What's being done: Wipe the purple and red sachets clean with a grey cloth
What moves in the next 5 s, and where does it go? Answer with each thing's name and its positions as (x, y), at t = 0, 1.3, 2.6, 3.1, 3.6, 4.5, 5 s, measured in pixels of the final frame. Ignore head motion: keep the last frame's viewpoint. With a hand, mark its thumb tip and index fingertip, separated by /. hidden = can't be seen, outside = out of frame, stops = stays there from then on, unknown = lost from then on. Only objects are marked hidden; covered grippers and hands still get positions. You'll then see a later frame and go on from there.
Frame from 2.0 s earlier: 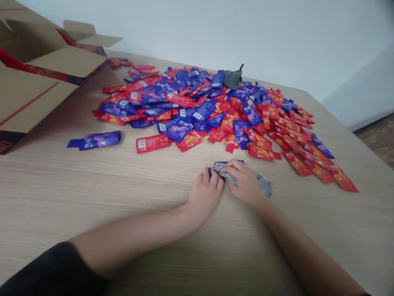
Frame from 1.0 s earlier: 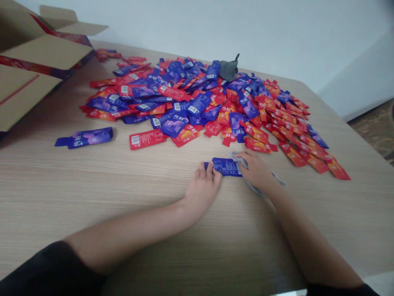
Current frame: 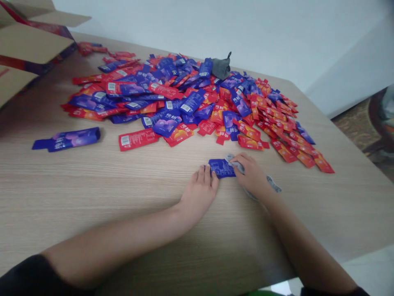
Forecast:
light grey cloth: (251, 181) (263, 194) (263, 194) (263, 194) (263, 194) (263, 194) (278, 191)
purple sachet: (223, 169) (224, 168) (231, 75) hidden hidden hidden hidden
purple sachet: hidden hidden hidden hidden hidden (226, 160) (217, 165)
left hand: (210, 184)/(213, 174) (210, 169)/(209, 165) (195, 137)/(197, 146) (201, 155)/(202, 158) (202, 152)/(207, 157) (221, 175)/(215, 159) (216, 181)/(210, 165)
right hand: (235, 166)/(230, 164) (243, 161)/(240, 152) (233, 66)/(228, 65) (190, 70)/(193, 67) (157, 69)/(159, 63) (229, 155)/(225, 148) (247, 183)/(242, 173)

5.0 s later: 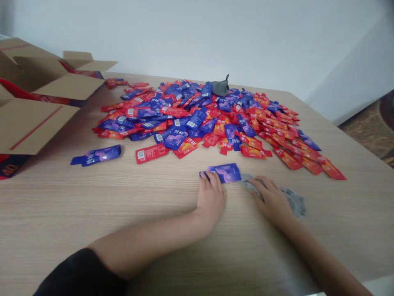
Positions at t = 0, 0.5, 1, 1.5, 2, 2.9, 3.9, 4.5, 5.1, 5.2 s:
light grey cloth: (284, 197) (242, 174) (260, 178) (250, 174) (262, 182) (255, 179) (256, 190) (270, 186) (265, 187) (268, 185)
purple sachet: (223, 173) (215, 173) (225, 176) (231, 175) (226, 176) (226, 173) (231, 174) (230, 176) stops
right hand: (253, 191)/(248, 181) (210, 171)/(205, 168) (232, 170)/(226, 164) (244, 160)/(239, 149) (231, 169)/(228, 167) (219, 173)/(215, 169) (221, 182)/(212, 179) (251, 175)/(244, 174) (236, 182)/(232, 180) (243, 179)/(240, 178)

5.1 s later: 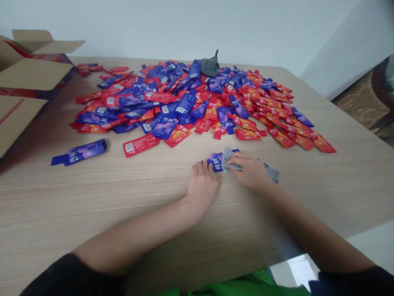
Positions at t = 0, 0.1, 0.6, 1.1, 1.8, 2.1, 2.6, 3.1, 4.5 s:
light grey cloth: (259, 167) (262, 165) (245, 162) (268, 167) (262, 168) (257, 169) (256, 169) (258, 177) (246, 164)
right hand: (230, 165)/(226, 164) (237, 161)/(234, 161) (215, 162)/(206, 160) (242, 158)/(233, 154) (230, 163)/(224, 160) (243, 156)/(240, 155) (226, 167)/(219, 165) (242, 163)/(238, 162) (219, 163)/(209, 160)

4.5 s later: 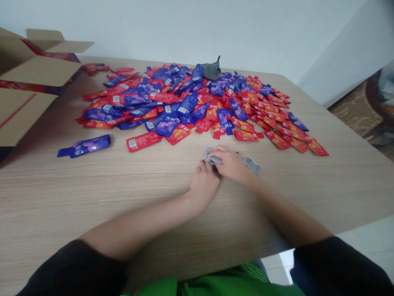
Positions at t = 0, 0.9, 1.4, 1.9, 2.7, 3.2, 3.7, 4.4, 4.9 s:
light grey cloth: (243, 163) (248, 170) (250, 171) (249, 167) (252, 167) (252, 174) (256, 175) (256, 165) (252, 171)
purple sachet: hidden (224, 162) (222, 163) (226, 160) (225, 166) (223, 165) (212, 164) (218, 164) (219, 173)
left hand: (211, 174)/(210, 168) (211, 173)/(212, 165) (210, 174)/(213, 165) (211, 173)/(212, 166) (217, 175)/(227, 169) (219, 173)/(227, 165) (210, 162)/(208, 153) (216, 176)/(216, 166) (214, 168)/(217, 161)
right hand: (218, 161)/(208, 158) (238, 158)/(232, 156) (237, 163)/(233, 161) (240, 153)/(236, 150) (241, 146)/(238, 144) (243, 164)/(238, 161) (247, 154)/(246, 152) (232, 157)/(226, 152) (245, 152)/(239, 146)

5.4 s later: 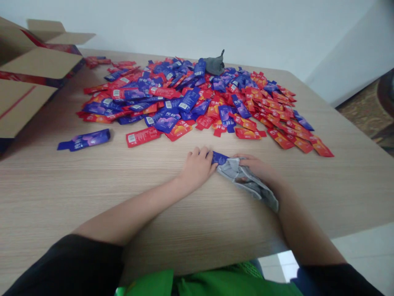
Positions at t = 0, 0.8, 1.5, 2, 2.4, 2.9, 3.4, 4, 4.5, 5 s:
light grey cloth: (246, 180) (242, 173) (243, 171) (258, 168) (242, 167) (259, 172) (259, 178) (249, 171) (268, 173) (249, 170)
purple sachet: (221, 160) (223, 158) (223, 157) (221, 158) (223, 164) (222, 164) (228, 163) stops
left hand: (216, 165)/(211, 154) (213, 178)/(212, 169) (217, 181)/(207, 163) (216, 178)/(209, 160) (219, 182)/(214, 164) stops
right hand: (237, 163)/(236, 161) (213, 163)/(207, 156) (213, 163)/(204, 157) (234, 156)/(229, 149) (231, 156)/(224, 149) (235, 166)/(226, 164) (248, 164)/(241, 162) (213, 162)/(212, 152) (240, 157)/(237, 148) (219, 160)/(210, 154)

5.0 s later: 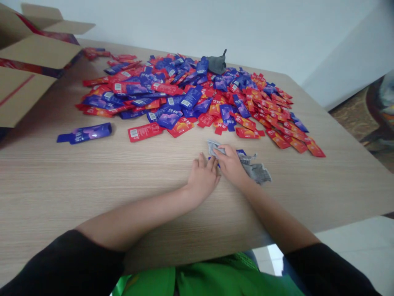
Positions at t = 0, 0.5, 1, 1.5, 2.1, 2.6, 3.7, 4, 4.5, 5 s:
light grey cloth: (249, 167) (263, 170) (243, 163) (263, 168) (248, 172) (259, 171) (248, 159) (245, 161) (251, 162) (261, 173)
purple sachet: (229, 158) (227, 160) (228, 159) (229, 160) (228, 162) (219, 162) (224, 156) (221, 157) (219, 157) (222, 155)
left hand: (219, 176)/(217, 161) (218, 174)/(218, 160) (219, 175)/(218, 160) (218, 176)/(218, 161) (207, 179)/(212, 169) (210, 168)/(206, 169) (207, 163)/(211, 150) (206, 162)/(208, 152) (206, 162)/(210, 150) (215, 160)/(211, 149)
right hand: (220, 156)/(212, 150) (237, 158)/(231, 151) (237, 151)/(232, 144) (240, 156)/(234, 149) (220, 165)/(211, 159) (227, 163)/(228, 151) (240, 145)/(234, 141) (217, 158)/(210, 154) (226, 157)/(219, 153) (239, 155)/(236, 160)

